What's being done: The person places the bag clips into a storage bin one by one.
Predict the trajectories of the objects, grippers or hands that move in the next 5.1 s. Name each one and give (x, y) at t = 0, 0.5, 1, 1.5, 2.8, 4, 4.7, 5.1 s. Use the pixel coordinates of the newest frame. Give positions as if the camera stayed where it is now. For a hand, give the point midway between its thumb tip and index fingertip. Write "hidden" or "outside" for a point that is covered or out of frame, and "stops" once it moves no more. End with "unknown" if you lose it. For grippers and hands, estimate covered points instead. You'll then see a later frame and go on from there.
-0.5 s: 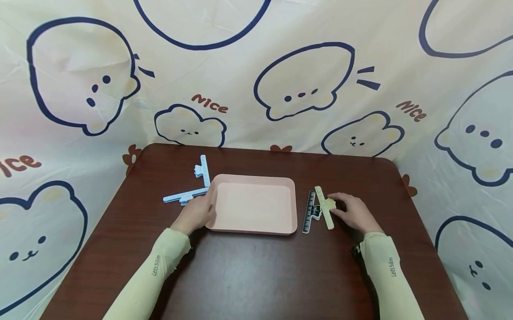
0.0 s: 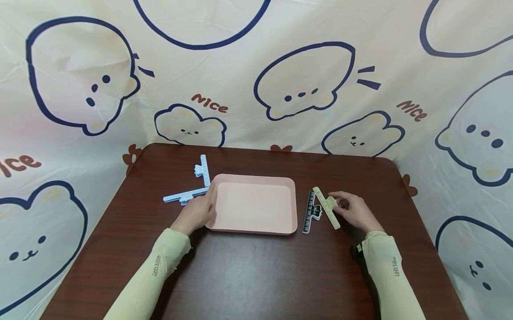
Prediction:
light green bag clip: (328, 207) (327, 206) (326, 199) (323, 192) (292, 188) (256, 195) (246, 198) (239, 199)
right hand: (326, 201) (325, 204) (326, 198) (322, 192) (292, 188) (254, 193) (242, 196) (236, 196)

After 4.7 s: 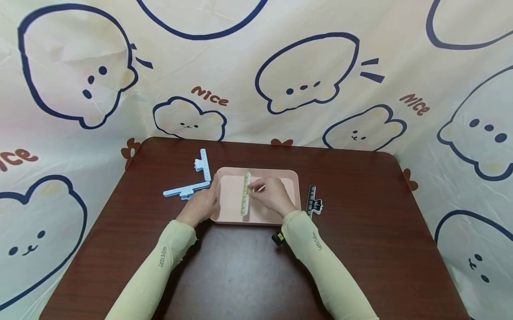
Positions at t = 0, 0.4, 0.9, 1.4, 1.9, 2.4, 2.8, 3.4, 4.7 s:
light green bag clip: (247, 193) (240, 194) (236, 195) (234, 197) (234, 198) (230, 195) stops
right hand: (243, 191) (237, 191) (231, 192) (230, 194) (230, 194) (227, 195) (226, 196) (227, 197) (243, 192)

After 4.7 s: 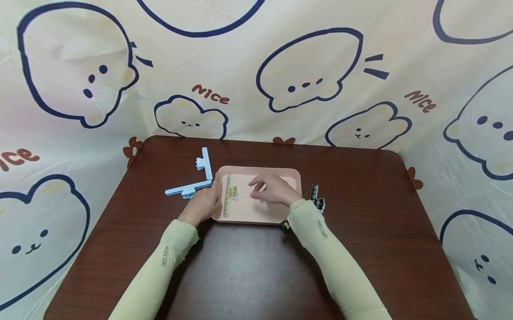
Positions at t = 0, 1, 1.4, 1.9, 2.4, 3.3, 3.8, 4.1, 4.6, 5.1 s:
black bag clip: (314, 204) (314, 204) (314, 204) (314, 205) (314, 205) (314, 203) (313, 199) (311, 196) (299, 191) (282, 187)
right hand: (245, 191) (302, 187) (317, 191) (318, 198) (315, 201) (314, 198) (312, 193) (310, 191) (298, 187) (281, 182)

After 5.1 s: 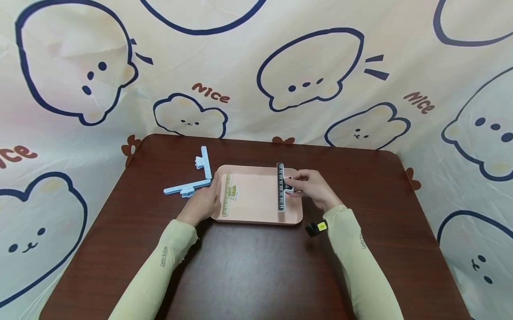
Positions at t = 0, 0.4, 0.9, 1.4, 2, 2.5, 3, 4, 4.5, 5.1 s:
black bag clip: (282, 187) (271, 185) (259, 185) (252, 188) (249, 191) (248, 192) (247, 194) (246, 196) (245, 195) (242, 196)
right hand: (281, 182) (270, 180) (258, 178) (250, 181) (248, 184) (247, 186) (246, 189) stops

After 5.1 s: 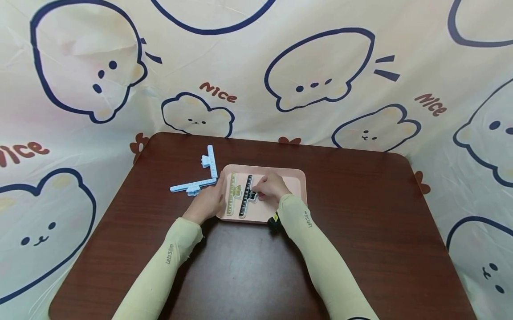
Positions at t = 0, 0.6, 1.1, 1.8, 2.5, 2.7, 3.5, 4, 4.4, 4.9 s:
right hand: (248, 190) (246, 191) (245, 191) (246, 190) (266, 184) (280, 181) (296, 192) (300, 189) stops

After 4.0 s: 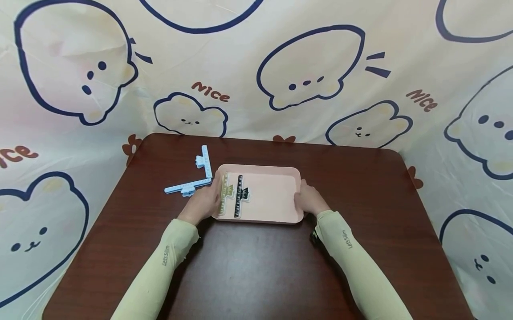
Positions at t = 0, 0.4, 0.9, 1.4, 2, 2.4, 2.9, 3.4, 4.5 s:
light blue bag clip: (188, 187) (188, 187) (188, 187) (188, 187) (188, 186) (188, 187) (185, 186) (182, 181) (209, 181)
left hand: (216, 180) (216, 180) (214, 182) (195, 179) (185, 186) (183, 187) (180, 187) (175, 181) (199, 183)

